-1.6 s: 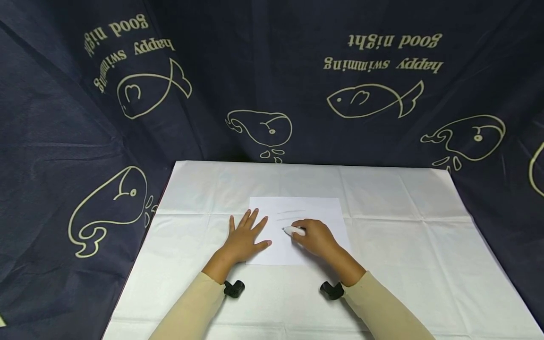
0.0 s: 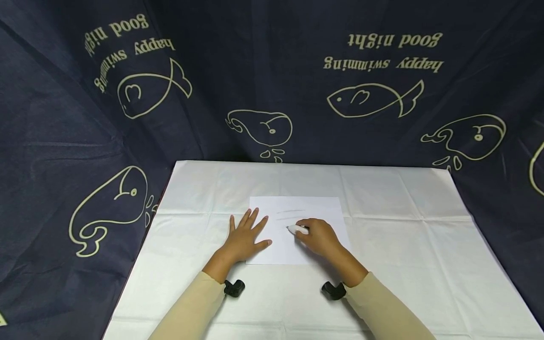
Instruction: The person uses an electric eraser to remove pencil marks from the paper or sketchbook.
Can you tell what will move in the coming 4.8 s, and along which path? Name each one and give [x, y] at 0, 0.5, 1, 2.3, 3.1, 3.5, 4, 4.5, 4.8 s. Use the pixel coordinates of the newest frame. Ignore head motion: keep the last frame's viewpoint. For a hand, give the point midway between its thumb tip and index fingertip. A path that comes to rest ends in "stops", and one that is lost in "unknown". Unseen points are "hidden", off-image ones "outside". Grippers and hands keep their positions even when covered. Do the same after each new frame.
white electric eraser: [298, 229] [295, 230] [295, 228] [300, 224] [314, 226] stops
right hand: [301, 230] [299, 230] [297, 230] [303, 225] [316, 228] stops

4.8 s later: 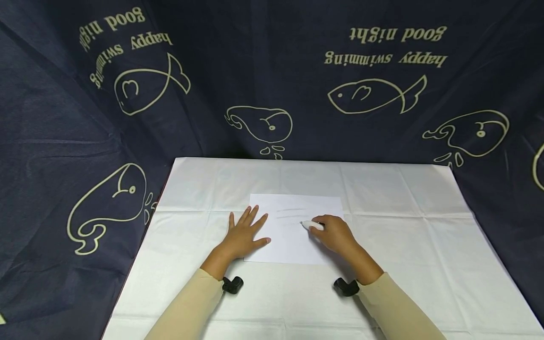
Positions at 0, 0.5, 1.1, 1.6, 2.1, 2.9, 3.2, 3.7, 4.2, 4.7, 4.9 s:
right hand: [315, 226] [312, 227] [307, 227] [307, 228] [309, 227] [321, 222] stops

